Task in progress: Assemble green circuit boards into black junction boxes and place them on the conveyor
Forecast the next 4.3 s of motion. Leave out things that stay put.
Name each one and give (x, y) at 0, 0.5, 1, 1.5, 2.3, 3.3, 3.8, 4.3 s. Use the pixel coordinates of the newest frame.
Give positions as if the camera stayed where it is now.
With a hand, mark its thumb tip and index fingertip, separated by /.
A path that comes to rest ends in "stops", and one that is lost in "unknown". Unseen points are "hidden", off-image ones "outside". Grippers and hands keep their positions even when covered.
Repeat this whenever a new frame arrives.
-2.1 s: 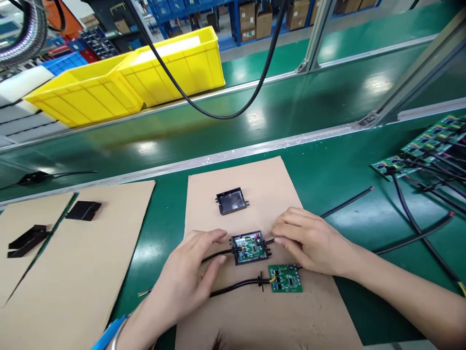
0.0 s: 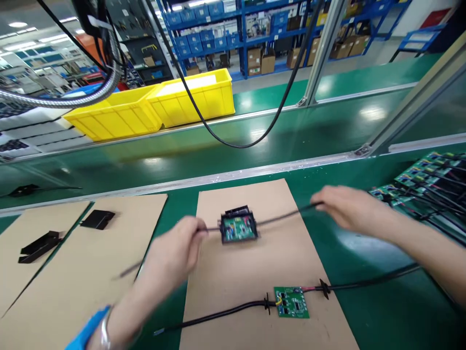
black junction box with fitted circuit board and cables: (238, 228) (187, 169) stops
green circuit board with two black cables: (291, 302) (291, 302) (282, 291) (256, 256) (252, 261) (252, 258) (254, 258) (260, 265)
black junction box shell: (237, 212) (237, 212) (257, 254) (254, 251) (250, 261) (253, 258) (255, 259) (260, 265)
left hand: (204, 228)/(205, 230) (228, 193)/(228, 182) (272, 302)/(269, 266) (252, 271)/(256, 271) (254, 277)/(247, 251) (234, 263)/(237, 269) (226, 261)/(232, 266) (232, 256)/(237, 266)
right hand: (319, 203)/(310, 203) (289, 191)/(280, 188) (299, 284)/(298, 289) (268, 273)/(251, 265) (259, 255)/(260, 256) (257, 256)/(260, 258) (256, 255)/(259, 259) (247, 253)/(246, 249)

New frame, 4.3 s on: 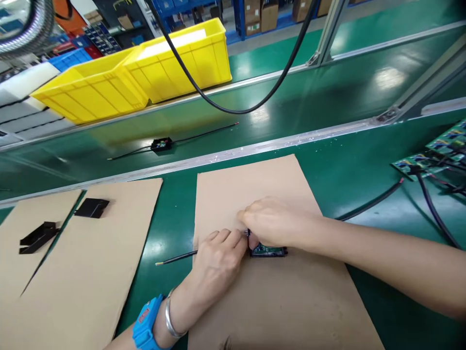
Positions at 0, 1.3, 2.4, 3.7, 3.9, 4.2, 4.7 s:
green circuit board with two black cables: (267, 246) (267, 239) (265, 239) (266, 237) (266, 238) (267, 238) (267, 234)
black junction box shell: (267, 248) (269, 241) (269, 241) (268, 239) (268, 239) (268, 240) (268, 236)
left hand: (236, 240)/(243, 249) (256, 257)/(269, 249) (257, 258)/(267, 255) (256, 262)/(269, 254) (254, 260)/(275, 245) (257, 258)/(277, 247) (256, 259)/(274, 249)
right hand: (252, 236)/(251, 232) (302, 232)/(289, 225) (292, 232)/(292, 246) (291, 236)/(291, 245) (294, 231)/(285, 238) (296, 234)/(291, 242) (283, 240)/(272, 227)

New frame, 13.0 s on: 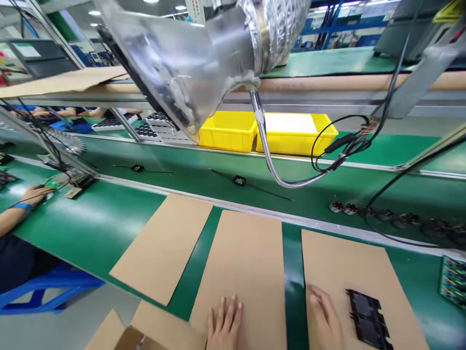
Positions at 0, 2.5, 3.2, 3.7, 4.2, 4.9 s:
white wrapping bundle of box shells: hidden outside (199, 328) (244, 246) (252, 244) (269, 245)
brown cardboard sheet: (244, 282) (261, 297) stops
left hand: (239, 337)/(241, 304) outside unknown
right hand: (311, 298)/(306, 288) outside unknown

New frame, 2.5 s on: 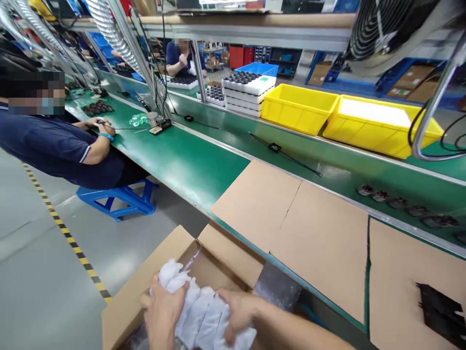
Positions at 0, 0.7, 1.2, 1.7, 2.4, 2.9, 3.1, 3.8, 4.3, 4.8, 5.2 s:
white wrapping bundle of box shells: (202, 313) (281, 244) (337, 195) (342, 198) (361, 203) (346, 201) (333, 203) (367, 179) (338, 197) (331, 206) (335, 203)

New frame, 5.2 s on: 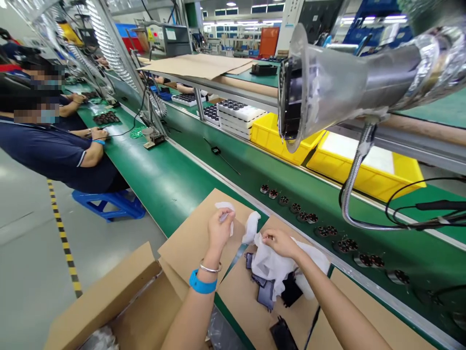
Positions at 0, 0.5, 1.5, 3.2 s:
white wrapping bundle of box shells: (275, 259) (267, 260) (252, 240) (329, 229)
left hand: (234, 211)/(232, 211) (251, 243)/(251, 246) (248, 232)/(247, 235) (260, 233)/(257, 229)
right hand: (261, 237)/(264, 238) (258, 238)/(257, 227) (260, 233)/(256, 231) (363, 261)/(376, 277)

